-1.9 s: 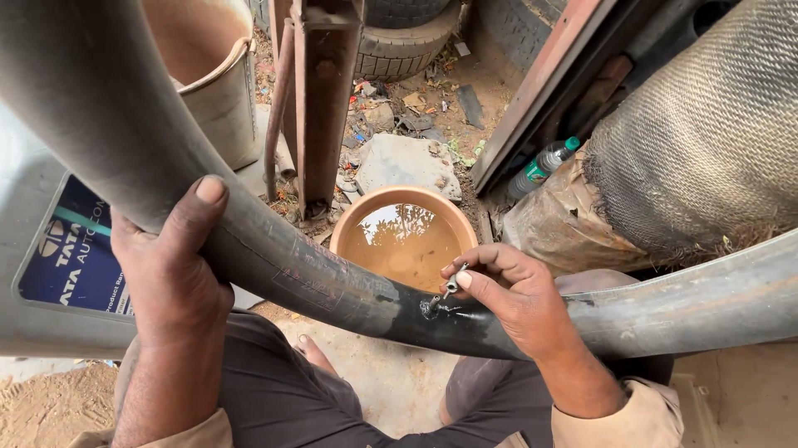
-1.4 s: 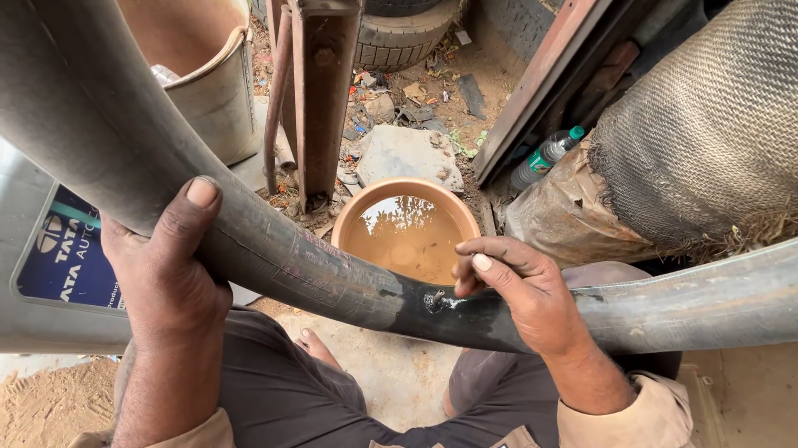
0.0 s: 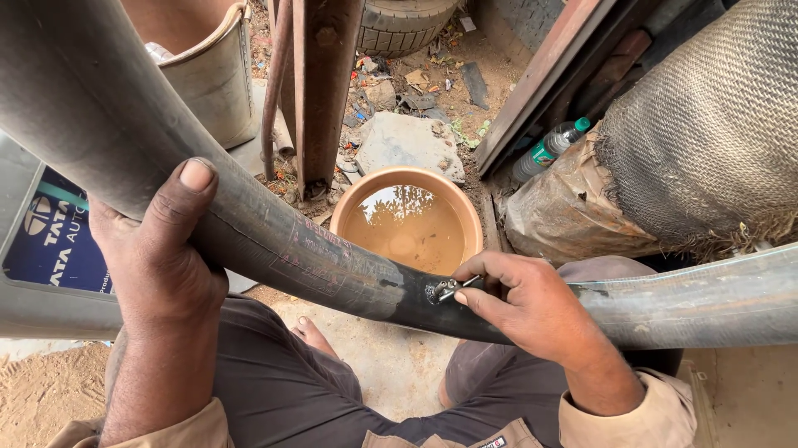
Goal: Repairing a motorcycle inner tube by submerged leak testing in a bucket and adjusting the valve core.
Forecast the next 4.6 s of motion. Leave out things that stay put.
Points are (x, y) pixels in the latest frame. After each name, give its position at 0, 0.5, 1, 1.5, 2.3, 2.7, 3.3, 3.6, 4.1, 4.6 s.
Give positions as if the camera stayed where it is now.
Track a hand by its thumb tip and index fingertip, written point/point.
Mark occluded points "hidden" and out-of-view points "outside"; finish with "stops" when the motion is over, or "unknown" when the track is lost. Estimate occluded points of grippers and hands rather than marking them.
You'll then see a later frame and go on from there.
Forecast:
small metal valve core tool: (456, 286) (456, 281) (447, 271) (445, 266) (438, 269) (436, 267) (439, 265) (437, 268) (439, 269) (446, 269)
right hand: (461, 295)/(459, 279) (460, 284)/(459, 268) (453, 274)/(447, 254) (450, 274)/(443, 244) (448, 265)/(444, 256) (448, 261)/(449, 254) (449, 263)/(451, 254) (448, 263)/(449, 254) (449, 263)/(451, 253) (456, 265)/(458, 251)

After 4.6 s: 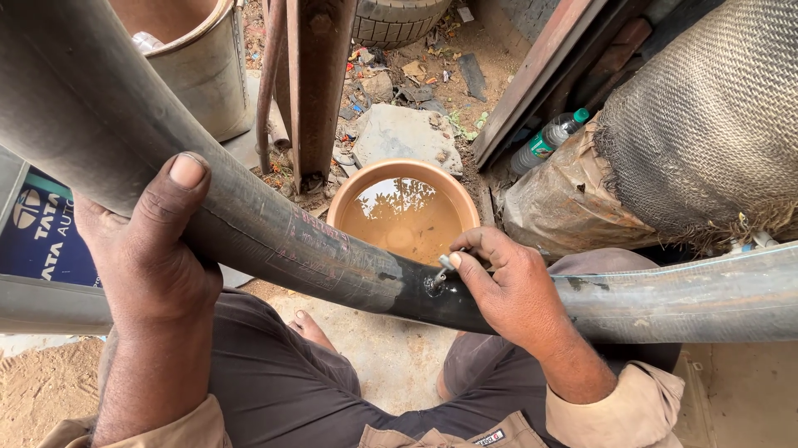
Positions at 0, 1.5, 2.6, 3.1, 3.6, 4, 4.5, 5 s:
right hand: (456, 259)/(457, 245) (467, 256)/(460, 240) (448, 278)/(452, 259) (435, 290)/(447, 263) (440, 283)/(443, 260) (447, 282)/(438, 257) (446, 281)/(446, 262) (446, 280)/(455, 265)

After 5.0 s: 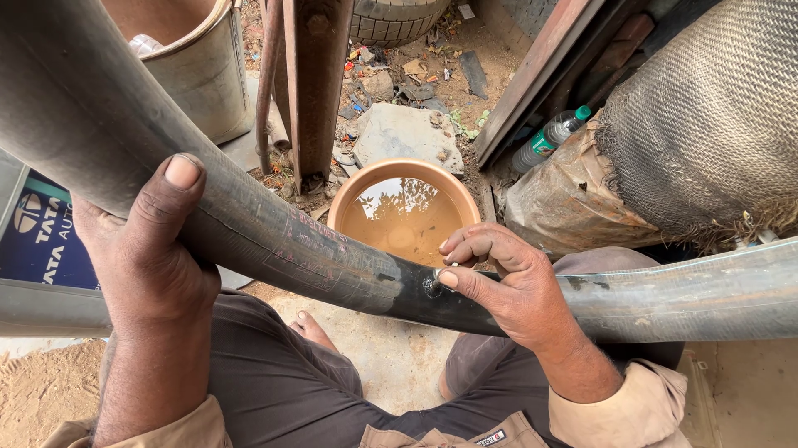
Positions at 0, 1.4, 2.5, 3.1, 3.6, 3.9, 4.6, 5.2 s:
black rubber inner tube: (370, 279) (368, 281) (373, 280) (348, 297) (341, 301) (350, 284) (366, 283) (365, 284)
small metal valve core tool: (451, 266) (449, 265) (453, 266) (482, 253) (470, 266) (447, 267) (452, 259) (445, 265)
left hand: (187, 171)/(137, 111) (183, 172)/(142, 117) (189, 171)/(144, 116) (232, 153)/(198, 112) (215, 166)/(189, 125) (206, 173)/(176, 130) (188, 167)/(139, 106) (186, 168)/(135, 108)
right hand: (446, 281)/(455, 265) (441, 293)/(435, 244) (465, 266)/(447, 253) (492, 241)/(492, 241) (477, 257)/(471, 245) (465, 263)/(455, 249) (450, 269)/(455, 256) (449, 272)/(445, 261)

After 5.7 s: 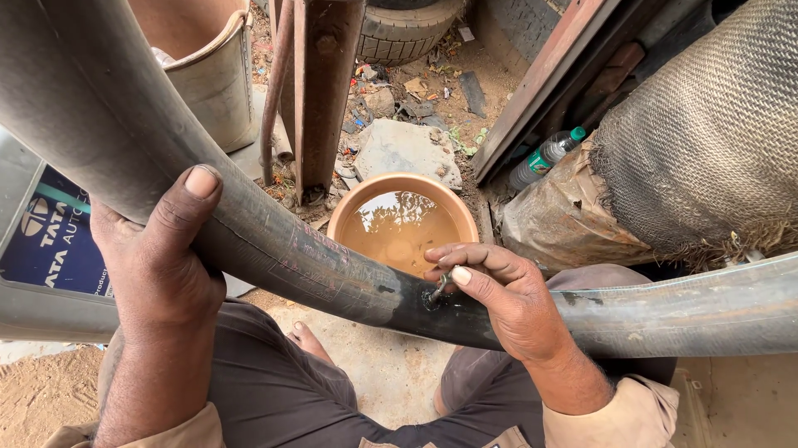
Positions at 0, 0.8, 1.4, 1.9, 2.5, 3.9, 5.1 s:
small metal valve core tool: (449, 276) (447, 278) (450, 276) (454, 274) (470, 262) stops
left hand: (201, 180)/(154, 122) (201, 181)/(155, 123) (203, 180)/(157, 125) (205, 180)/(158, 125) (203, 178)/(165, 132) stops
right hand: (461, 274)/(443, 261) (456, 272)/(446, 261) (459, 270)/(448, 259) (465, 264)/(453, 255) (483, 255)/(472, 241) stops

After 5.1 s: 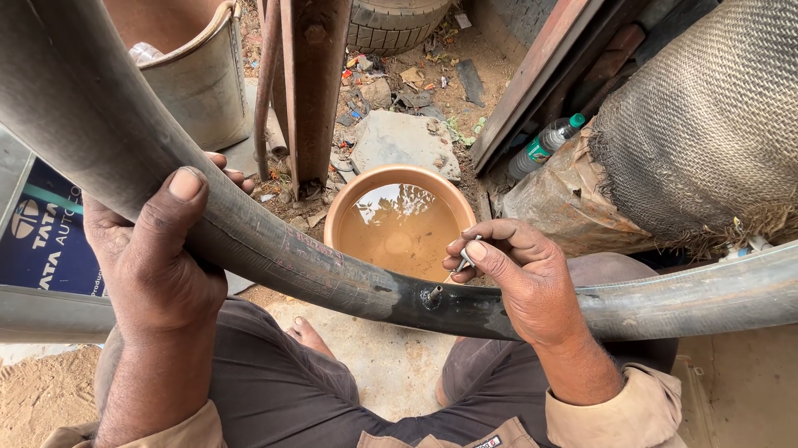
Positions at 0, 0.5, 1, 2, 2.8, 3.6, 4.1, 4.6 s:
black rubber inner tube: (369, 292) (370, 292) (369, 294) (358, 300) (371, 311) hidden hidden hidden
small metal valve core tool: (468, 256) (468, 257) (468, 257) (507, 235) (514, 240) (641, 398) (678, 433) outside
left hand: (188, 182)/(157, 133) (185, 181)/(158, 134) (180, 181)/(163, 142) (199, 176)/(187, 148) (181, 168)/(162, 136) unknown
right hand: (480, 249)/(469, 234) (480, 249)/(469, 233) (479, 249)/(469, 235) (527, 222)/(511, 211) (533, 225)/(516, 215) (649, 381)/(645, 377) (665, 433)/(664, 429) (719, 447)/(711, 447)

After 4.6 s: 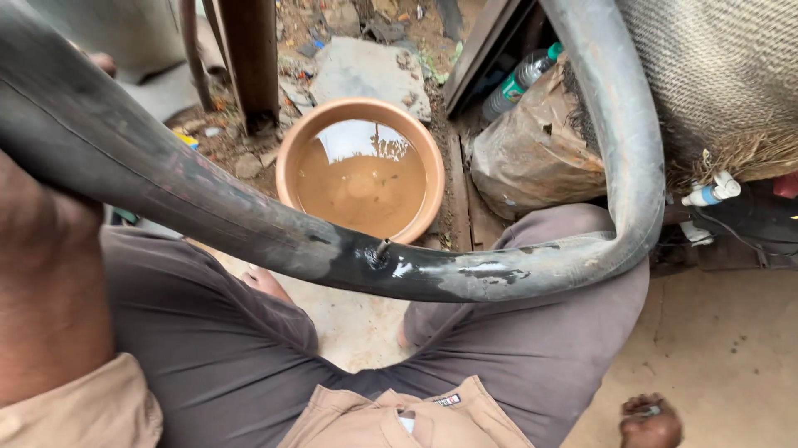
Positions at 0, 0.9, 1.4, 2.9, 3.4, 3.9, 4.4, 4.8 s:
black rubber inner tube: hidden (203, 272) (245, 189) (217, 181) (214, 182) (219, 184) (193, 186) (185, 188)
small metal valve core tool: (648, 409) hidden hidden hidden hidden hidden (406, 234) (388, 241)
right hand: (660, 397)/(652, 397) (389, 328)/(410, 258) (419, 238)/(437, 232) (379, 269)/(408, 269) (365, 275)/(390, 260) (374, 271)/(397, 248) (356, 266)/(353, 233) (335, 269)/(335, 247)

